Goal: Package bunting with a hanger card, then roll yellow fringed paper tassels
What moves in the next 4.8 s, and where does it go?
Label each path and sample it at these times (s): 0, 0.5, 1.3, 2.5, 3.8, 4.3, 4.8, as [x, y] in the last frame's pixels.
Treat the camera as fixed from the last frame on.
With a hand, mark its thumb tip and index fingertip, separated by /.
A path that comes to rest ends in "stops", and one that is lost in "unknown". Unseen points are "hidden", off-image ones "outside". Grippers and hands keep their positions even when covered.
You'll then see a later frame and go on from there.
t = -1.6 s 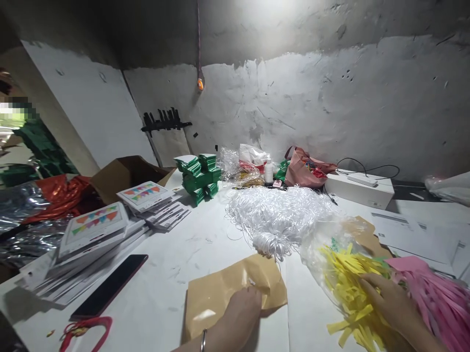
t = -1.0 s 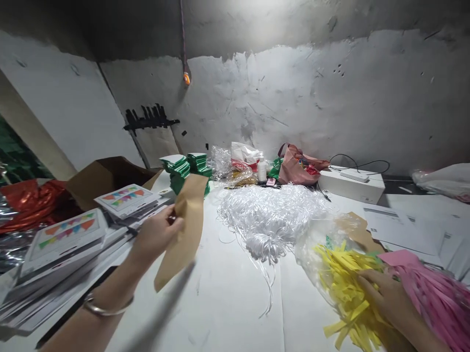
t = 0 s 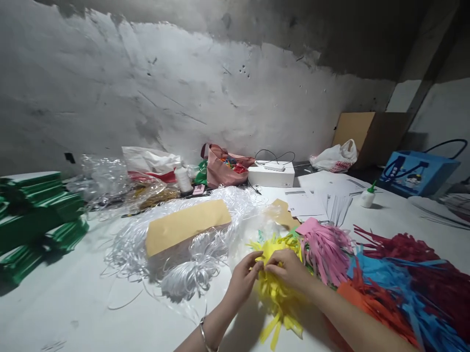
yellow fringed paper tassel: [270, 256] [269, 254] [268, 254] [264, 253] [261, 258] [284, 237] [331, 200]
left hand: [263, 260]/[263, 254] [260, 260]/[261, 255] [261, 266]/[261, 257] [260, 265]/[263, 264] [255, 266]/[257, 267] [254, 260]/[251, 266] [249, 253]/[243, 251]
right hand: [268, 266]/[268, 272] [275, 267]/[274, 273] [275, 267]/[276, 271] [264, 267]/[257, 259] [263, 252]/[265, 260] [289, 214]/[292, 214] [351, 181]/[349, 185]

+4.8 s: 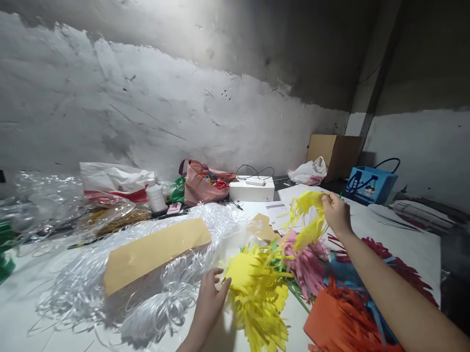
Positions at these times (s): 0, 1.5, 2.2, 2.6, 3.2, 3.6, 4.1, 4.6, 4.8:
yellow fringed paper tassel: [306, 213] outside outside outside outside outside outside outside outside
right hand: [320, 195]/[319, 198] outside outside outside outside outside outside outside outside

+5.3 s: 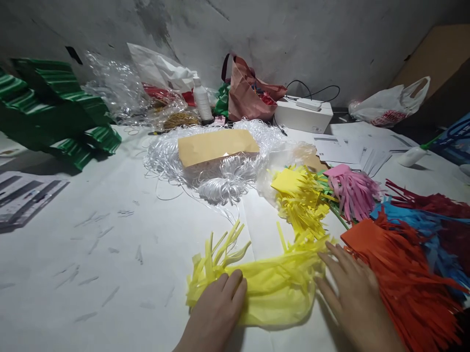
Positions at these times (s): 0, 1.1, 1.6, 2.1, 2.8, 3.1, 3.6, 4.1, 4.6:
yellow fringed paper tassel: [261, 278] [254, 276] [248, 275] [252, 277] [256, 277] [250, 277] [249, 278] [255, 278] [256, 276]
left hand: [225, 293]/[243, 286] [233, 275]/[234, 292] [227, 271]/[235, 280] [243, 284]/[248, 295] [234, 275]/[238, 284] [239, 282]/[244, 293] [238, 280]/[244, 291] [235, 279]/[240, 291] [243, 278]/[245, 292]
right hand: [321, 273]/[318, 258] [274, 265]/[274, 278] [267, 279]/[259, 286] [267, 284]/[265, 295] [276, 261]/[274, 268] [259, 279]/[261, 294] [259, 279]/[260, 292] [275, 269]/[270, 278] [268, 273]/[265, 286]

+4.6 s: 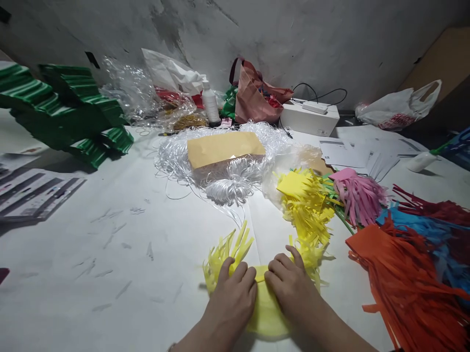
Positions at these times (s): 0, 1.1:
yellow fringed paper tassel: [261, 276] outside
left hand: [248, 277]/[251, 292] [249, 271]/[258, 262]
right hand: [273, 274]/[270, 286] outside

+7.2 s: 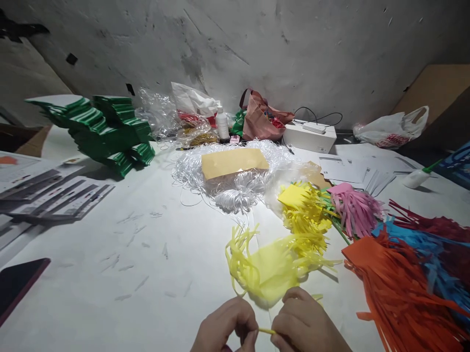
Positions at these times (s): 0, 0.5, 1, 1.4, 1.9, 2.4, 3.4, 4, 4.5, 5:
yellow fringed paper tassel: [266, 331] [253, 327] [168, 213] stops
yellow fringed paper tassel: [273, 268] [273, 268] [270, 268] [268, 282] [258, 278] [259, 270] [265, 282] [262, 279] [261, 285] [267, 285]
right hand: [277, 328]/[276, 337] [272, 331]/[264, 308] [282, 290]/[267, 284] [287, 310]/[275, 310] [272, 265]/[273, 280] [278, 275]/[268, 275] [286, 287]/[281, 298] [279, 279]/[270, 279] [272, 292]/[268, 306] [290, 283]/[284, 293]

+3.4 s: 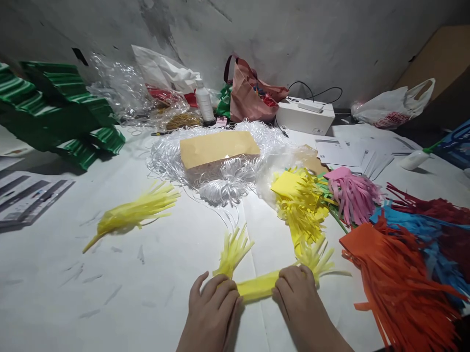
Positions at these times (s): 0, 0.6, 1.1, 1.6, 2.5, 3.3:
yellow fringed paper tassel: [257, 287] [253, 284] [252, 293] [259, 289] [250, 297] [260, 294]
left hand: [234, 296]/[242, 304] [235, 281]/[237, 294] [247, 297]/[252, 307] [236, 286]/[238, 298] [239, 291]/[247, 302] [248, 290]/[251, 301]
right hand: [281, 287]/[276, 298] [273, 280]/[264, 280] [265, 296]/[261, 308] [285, 282]/[279, 291] [265, 293]/[263, 309] [278, 291]/[270, 303]

